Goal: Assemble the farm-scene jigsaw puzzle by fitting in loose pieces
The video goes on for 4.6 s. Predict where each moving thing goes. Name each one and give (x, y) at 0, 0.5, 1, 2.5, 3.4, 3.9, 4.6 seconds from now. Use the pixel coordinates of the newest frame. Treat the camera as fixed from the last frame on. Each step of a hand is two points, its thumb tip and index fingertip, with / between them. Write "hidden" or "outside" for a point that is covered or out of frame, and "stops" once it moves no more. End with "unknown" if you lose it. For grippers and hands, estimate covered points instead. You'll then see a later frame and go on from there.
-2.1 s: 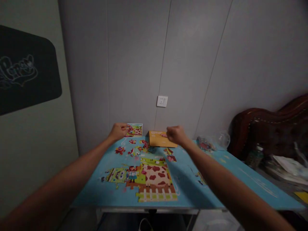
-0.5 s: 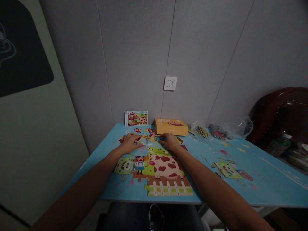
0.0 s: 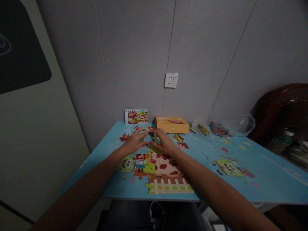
left hand: (147, 142)/(149, 130) (141, 138)/(147, 140) (144, 141)/(152, 142) (143, 140)/(142, 141) (143, 141)/(144, 137) (143, 147)/(145, 141) (145, 148)/(145, 140)
right hand: (152, 142)/(150, 132) (149, 150)/(149, 137) (153, 142)/(153, 143) (156, 141)/(155, 142) (155, 146)/(154, 141) stops

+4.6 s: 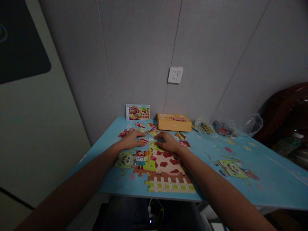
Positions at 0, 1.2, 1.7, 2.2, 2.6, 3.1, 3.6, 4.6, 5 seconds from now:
brown and green puzzle piece: (180, 135) hidden (153, 136) (150, 137) (149, 136) (150, 136) (149, 136) (147, 133) (145, 130)
pink pig puzzle piece: (185, 144) (185, 144) (185, 144) (185, 144) (183, 141) (181, 138) (180, 135) (155, 143) (154, 141)
red and orange puzzle piece: (143, 141) (138, 134) hidden hidden hidden hidden hidden hidden hidden
left hand: (145, 145)/(146, 137) (139, 137)/(140, 131) (148, 143)/(151, 127) (148, 143)/(150, 132) (147, 141)/(149, 131) (147, 142)/(149, 131) (147, 142)/(149, 131) (149, 139)/(150, 130) (146, 134)/(146, 126)
right hand: (156, 143)/(155, 139) (177, 134)/(182, 135) (157, 138)/(158, 141) (159, 134)/(159, 137) (179, 142)/(183, 142) (180, 133)/(182, 134) (178, 134)/(181, 135) (154, 138)/(156, 135) (155, 138)/(155, 136)

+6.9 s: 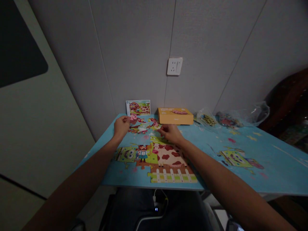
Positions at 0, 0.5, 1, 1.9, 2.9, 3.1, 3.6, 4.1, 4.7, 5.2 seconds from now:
brown and green puzzle piece: (140, 130) (140, 130) (140, 130) hidden (149, 135) (150, 133) (150, 133) (150, 139) (150, 133) (149, 138)
pink pig puzzle piece: (133, 119) (137, 122) (142, 129) (141, 130) (143, 127) (141, 125) (140, 124) (144, 132) (141, 124) (131, 125)
pale blue and white puzzle piece: hidden hidden hidden hidden (156, 128) (159, 126) (158, 126) (153, 129) (147, 124) (135, 130)
left hand: (130, 119)/(131, 119) (133, 124)/(134, 123) (126, 124)/(127, 122) (143, 134)/(141, 125) (149, 132)/(146, 130) (148, 131)/(146, 129) (146, 127)/(144, 125) (153, 134)/(148, 136) (146, 127)/(143, 123) (133, 128)/(131, 122)
right hand: (158, 130)/(162, 135) (158, 132)/(161, 137) (158, 133)/(160, 137) (158, 134)/(160, 139) (156, 132)/(158, 135) (157, 129)/(158, 131) (157, 129)/(156, 129) (153, 133)/(154, 131) (154, 132)/(160, 139) (154, 135)/(161, 140)

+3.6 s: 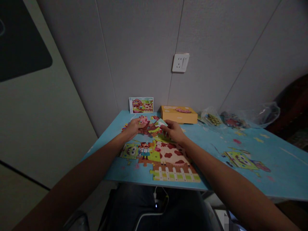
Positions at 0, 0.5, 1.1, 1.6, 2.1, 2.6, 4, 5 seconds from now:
brown and green puzzle piece: (153, 130) (153, 137) (153, 131) (151, 135) (151, 135) (152, 138) (142, 166) (138, 148)
pink pig puzzle piece: (143, 121) (147, 129) (144, 121) (134, 122) hidden hidden hidden hidden
pale blue and white puzzle piece: (161, 124) (156, 127) (150, 121) (137, 127) hidden hidden hidden hidden
left hand: (148, 124)/(147, 122) (155, 131)/(151, 133) (149, 124)/(146, 120) (135, 125)/(134, 119) (144, 123)/(144, 121) (151, 139)/(149, 138) (144, 164)/(141, 161) (140, 142)/(136, 142)
right hand: (160, 126)/(159, 127) (156, 131)/(157, 129) (157, 130)/(162, 137) (157, 132)/(164, 138) (157, 132)/(164, 138) (158, 130)/(164, 138) (172, 136)/(179, 131) (177, 134)/(184, 130)

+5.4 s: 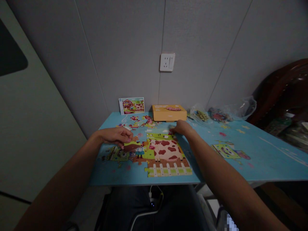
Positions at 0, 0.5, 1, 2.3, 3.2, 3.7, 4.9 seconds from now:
brown and green puzzle piece: (132, 146) (138, 148) (143, 160) (146, 167) stops
left hand: (131, 142)/(128, 143) (138, 145)/(134, 146) (141, 158)/(140, 157) (142, 169)/(154, 159) (140, 169)/(152, 159) (137, 170)/(149, 157) (136, 172)/(152, 159)
right hand: (171, 131)/(177, 127) (174, 128)/(180, 125) (165, 127)/(168, 128) stops

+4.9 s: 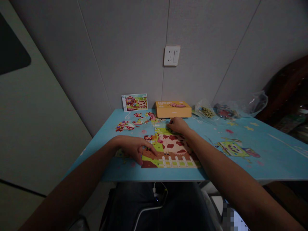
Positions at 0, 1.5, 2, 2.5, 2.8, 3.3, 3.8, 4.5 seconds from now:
brown and green puzzle piece: (149, 162) (143, 170) stops
left hand: (141, 169)/(156, 156) (147, 146)/(144, 149) (140, 125)/(136, 118) (140, 123)/(138, 120) (143, 126)/(145, 117) (147, 126)/(148, 121) (148, 128)/(147, 121) (148, 130)/(150, 123)
right hand: (168, 125)/(170, 126) (170, 124)/(173, 124) (167, 126)/(169, 126) (158, 125)/(159, 126) (158, 122)/(159, 123) (158, 122)/(157, 117) (156, 124)/(153, 120) (157, 123)/(153, 118)

